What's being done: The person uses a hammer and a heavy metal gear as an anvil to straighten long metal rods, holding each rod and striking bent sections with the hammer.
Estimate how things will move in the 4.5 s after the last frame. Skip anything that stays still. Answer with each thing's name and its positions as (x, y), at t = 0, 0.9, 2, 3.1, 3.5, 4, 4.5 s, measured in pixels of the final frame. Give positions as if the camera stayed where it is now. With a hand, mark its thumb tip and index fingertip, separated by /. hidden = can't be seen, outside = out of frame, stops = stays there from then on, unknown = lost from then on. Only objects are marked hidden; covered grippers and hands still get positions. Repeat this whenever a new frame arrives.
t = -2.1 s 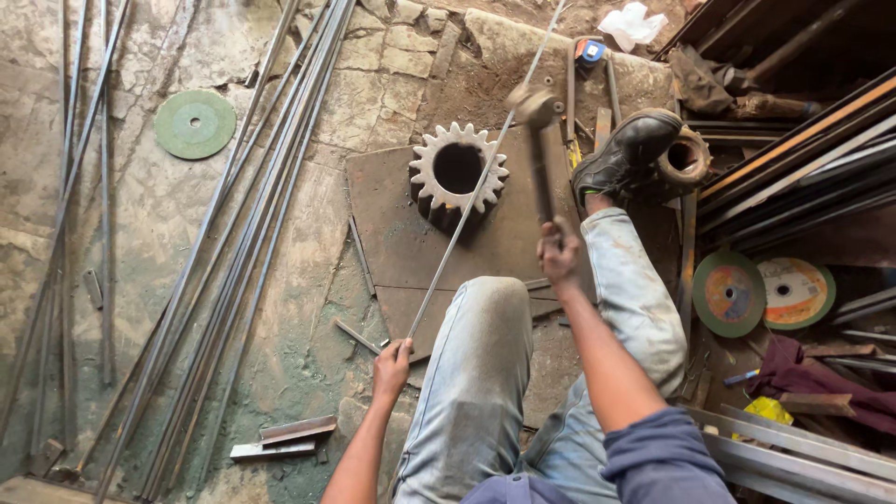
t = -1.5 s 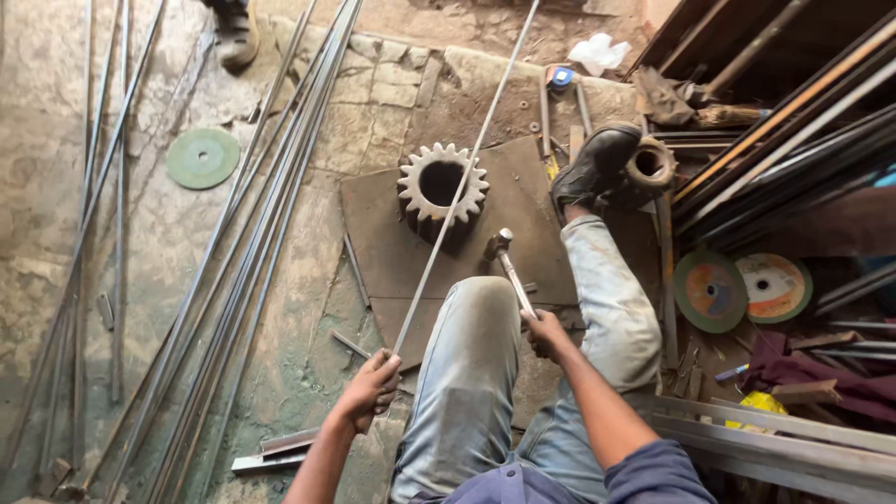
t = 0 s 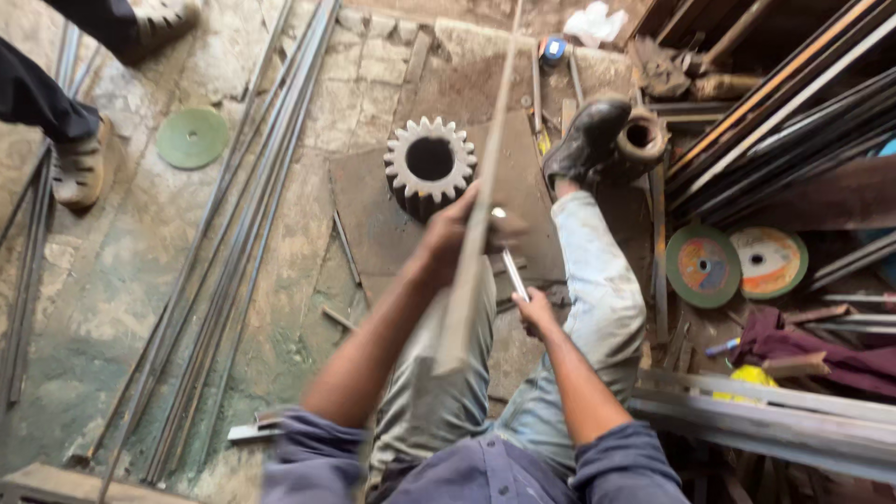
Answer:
long thin metal rod: (490, 161) (464, 126) (446, 165) (454, 106) (456, 94) (440, 132) (525, 119)
hammer: (512, 270) (509, 264) (483, 167) (502, 261) (498, 256) (494, 256) (499, 270)
left hand: (475, 201)/(494, 215) (425, 232)/(425, 250) (376, 322)/(379, 325) (400, 249)/(394, 231) (393, 260)/(387, 243) (368, 301)/(366, 309) (520, 224)/(523, 243)
right hand: (514, 293)/(518, 298) (516, 297)/(523, 306) (492, 222)/(492, 212) (510, 288)/(511, 299) (502, 287)/(516, 282) (498, 288)/(512, 281) (497, 290)/(508, 287)

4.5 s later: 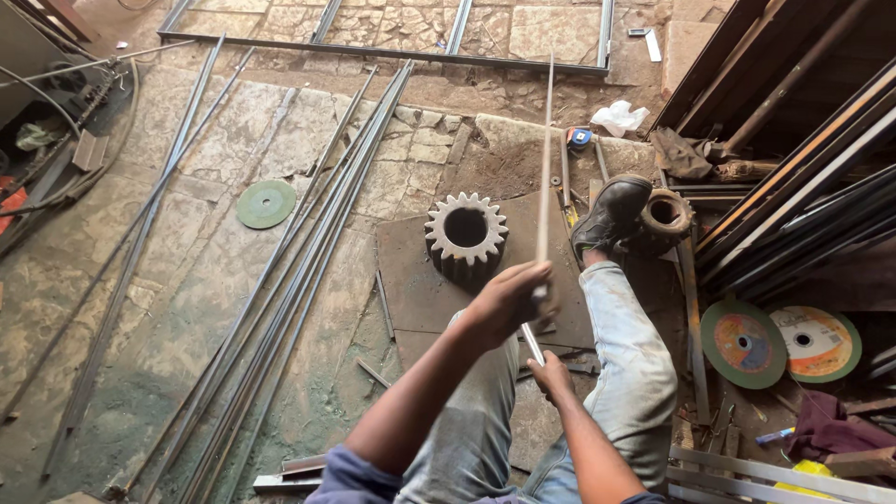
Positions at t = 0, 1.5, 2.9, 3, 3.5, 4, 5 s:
long thin metal rod: (546, 175) (583, 147) (592, 150) (591, 149) (591, 147) (591, 154) (598, 134)
hammer: (531, 339) (526, 325) (520, 320) (521, 320) (521, 318) (521, 320) (528, 340)
left hand: (543, 265)/(546, 284) (588, 229)/(616, 242) (601, 226)/(629, 241) (602, 223)/(629, 239) (603, 223)/(630, 234) (597, 228)/(625, 237) (611, 197)/(635, 219)

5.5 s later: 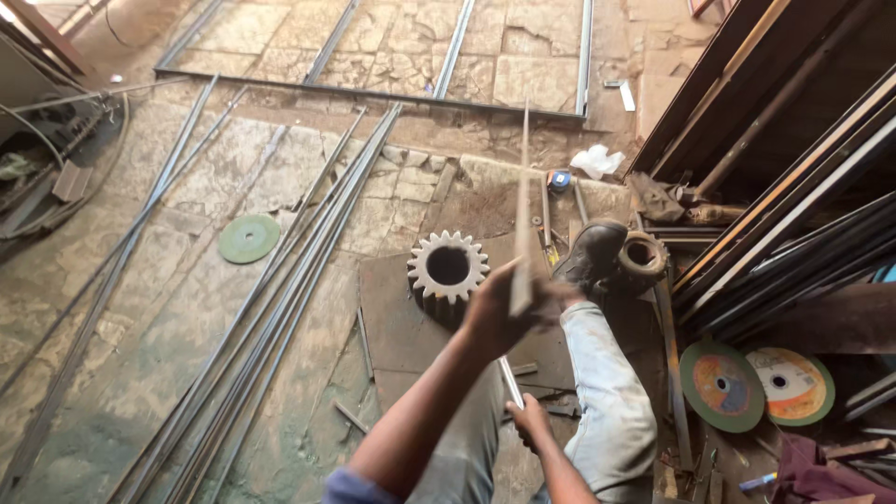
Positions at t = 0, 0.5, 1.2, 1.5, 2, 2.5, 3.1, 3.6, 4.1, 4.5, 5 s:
long thin metal rod: (524, 203) (467, 220) (478, 188) (488, 180) (497, 164) (499, 163) (498, 159) (498, 161) (495, 178) (491, 189) (484, 201)
hammer: (510, 378) (509, 363) (498, 358) (503, 366) (503, 362) (498, 369) (500, 365) (508, 357) (515, 350) (517, 319) (511, 313)
left hand: (509, 269)/(531, 281) (409, 372)/(401, 387) (428, 349)/(419, 362) (447, 332)/(438, 346) (457, 310)/(431, 309) (455, 303)/(425, 284) (459, 305)/(432, 282) (460, 301)/(428, 280) (447, 301)/(424, 298) (436, 307)/(435, 320) (427, 323)/(427, 323)
right hand: (506, 395)/(516, 395) (510, 398)/(516, 400) (506, 407)/(519, 398) (512, 416)/(524, 407) (500, 409)/(511, 401) (503, 400)/(510, 399) (500, 386)/(504, 387) (503, 379)/(504, 388) (509, 377)/(513, 358) (519, 325)/(523, 322) (515, 306)/(517, 305)

